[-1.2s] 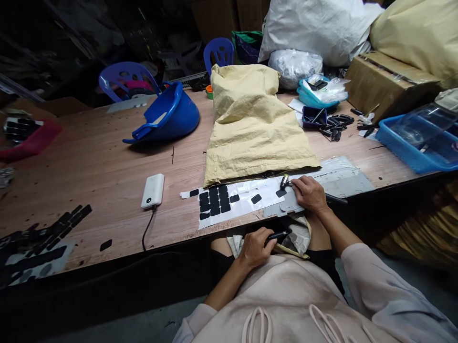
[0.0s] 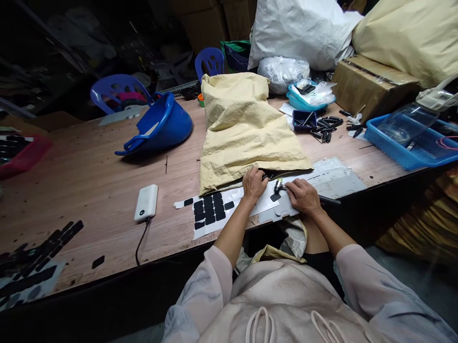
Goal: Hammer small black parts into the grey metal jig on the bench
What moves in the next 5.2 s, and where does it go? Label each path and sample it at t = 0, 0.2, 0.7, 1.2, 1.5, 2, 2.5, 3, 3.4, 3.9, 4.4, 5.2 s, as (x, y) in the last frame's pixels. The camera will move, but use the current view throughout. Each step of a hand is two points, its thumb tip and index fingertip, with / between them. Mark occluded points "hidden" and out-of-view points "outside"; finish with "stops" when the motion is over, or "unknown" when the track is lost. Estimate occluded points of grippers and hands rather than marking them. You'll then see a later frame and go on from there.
small hammer with dark handle: (283, 188) (283, 188) (283, 188) (267, 198) (264, 200) (275, 191) (280, 189) stops
slim black plastic part: (265, 176) (260, 186) (259, 198) (256, 200) (256, 200) (260, 199) (260, 198) (269, 213) hidden hidden hidden hidden
left hand: (265, 178)/(265, 177) (260, 190)/(260, 187) (259, 201)/(259, 197) (260, 202)/(260, 197) (260, 201)/(260, 198) (260, 202)/(260, 197) (259, 201)/(260, 197) (266, 217)/(268, 213) (267, 243)/(272, 237) (238, 181)/(239, 177) (238, 175)/(236, 175) (258, 206)/(259, 199)
right hand: (288, 189)/(284, 186) (288, 190)/(284, 186) (288, 189)/(284, 186) (272, 201)/(264, 194) (271, 202)/(262, 197) (278, 195)/(271, 190) (285, 189)/(280, 186) stops

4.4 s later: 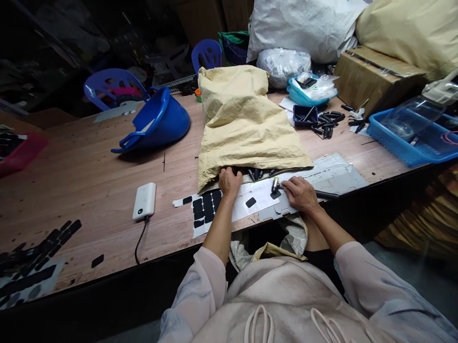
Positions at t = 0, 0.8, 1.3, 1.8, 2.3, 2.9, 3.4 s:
small hammer with dark handle: (280, 187) (280, 186) (280, 186) (266, 196) (271, 196) (282, 184) (281, 185)
left hand: (238, 172)/(236, 172) (258, 203)/(259, 196) (261, 202)/(260, 198) (261, 202)/(261, 200) (261, 202)/(262, 198) (260, 204)/(260, 199) (263, 206)/(263, 203)
right hand: (285, 187)/(281, 184) (285, 187)/(281, 184) (284, 187)/(280, 184) (272, 201)/(262, 195) (277, 199)/(269, 194) (286, 185)/(282, 182) (286, 185)/(282, 183)

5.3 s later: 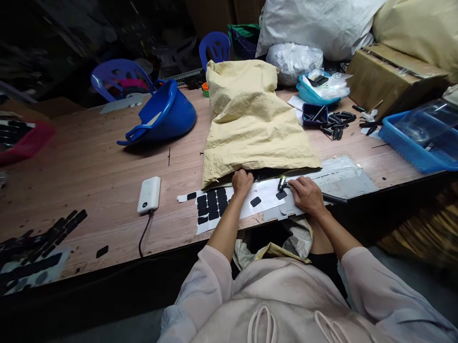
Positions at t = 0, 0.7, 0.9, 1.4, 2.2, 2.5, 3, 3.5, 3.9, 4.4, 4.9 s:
small hammer with dark handle: (286, 185) (287, 185) (287, 184) (287, 184) (272, 195) (273, 195) (286, 186) stops
right hand: (292, 187)/(287, 183) (291, 186)/(287, 183) (291, 186)/(287, 183) (292, 186)/(290, 184) (279, 202)/(270, 195) (281, 201)/(271, 195) (292, 190)/(285, 184) (296, 188)/(291, 184) stops

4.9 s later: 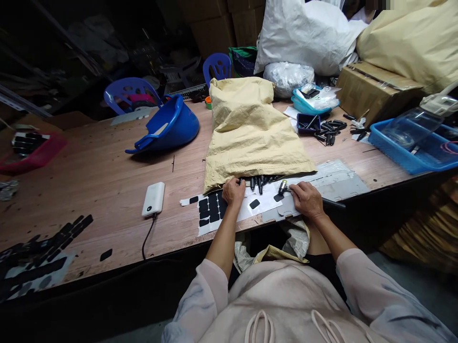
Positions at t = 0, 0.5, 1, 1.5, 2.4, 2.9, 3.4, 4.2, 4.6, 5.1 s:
small hammer with dark handle: (287, 190) (287, 189) (284, 188) (267, 201) (272, 195) (283, 192) stops
slim black plastic part: (239, 182) (262, 204) (263, 202) (258, 204) (263, 202) (263, 203) (262, 203) hidden hidden hidden
slim black plastic part: (253, 183) (253, 183) (253, 183) (253, 183) (253, 183) (253, 183) (253, 183) (251, 186) (244, 195) (263, 202)
left hand: (243, 181)/(241, 183) (262, 206)/(262, 203) (264, 205)/(264, 202) (264, 206)/(262, 203) (265, 204)/(264, 202) (263, 206)/(263, 202) (263, 207)/(263, 203) (252, 186)/(251, 187) (244, 200)/(244, 198) (260, 205)/(262, 201)
right hand: (293, 191)/(289, 187) (293, 190)/(289, 188) (288, 192)/(282, 187) (274, 202)/(266, 198) (278, 199)/(269, 194) (288, 192)/(282, 189) stops

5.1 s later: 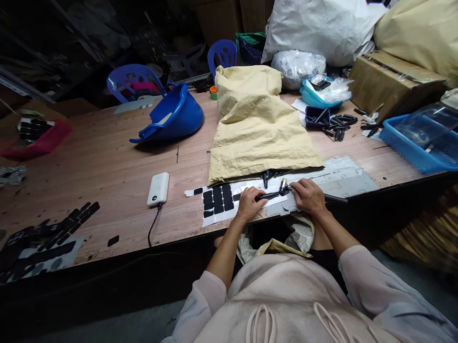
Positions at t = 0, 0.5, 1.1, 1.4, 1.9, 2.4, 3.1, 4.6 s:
small hammer with dark handle: (288, 188) (284, 185) (273, 193) (278, 190) (292, 181) (290, 182) (289, 182) (278, 189)
right hand: (293, 189)/(289, 186) (289, 190)/(281, 184) (280, 197)/(270, 191) (284, 195)/(275, 187) (297, 183)/(291, 178) (295, 184)/(291, 180) (294, 184)/(291, 181) (283, 192)/(275, 187)

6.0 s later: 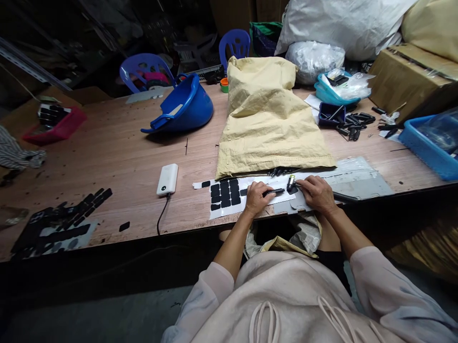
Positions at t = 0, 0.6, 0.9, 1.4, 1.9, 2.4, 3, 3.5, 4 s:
small hammer with dark handle: (295, 185) (295, 185) (295, 185) (295, 184) (295, 185) (289, 182) (284, 186) (294, 181) (295, 183)
slim black plastic part: (274, 191) (278, 201) (290, 227) hidden hidden hidden hidden hidden hidden
slim black plastic part: hidden hidden hidden (271, 174) (271, 186) (271, 191) (272, 192) (272, 193) (280, 207)
left hand: (272, 194)/(274, 191) (276, 203)/(277, 201) (285, 230)/(285, 224) (277, 176)/(273, 175) (271, 186)/(269, 185) (273, 194)/(272, 192) (273, 194)/(273, 191) (273, 194)/(273, 191) (281, 210)/(279, 206)
right hand: (300, 185)/(295, 181) (300, 185)/(296, 182) (300, 186)/(296, 182) (299, 186)/(296, 182) (300, 186)/(296, 183) (294, 187)/(287, 180) (289, 191)/(281, 184) (300, 185)/(293, 179) (300, 184)/(296, 180)

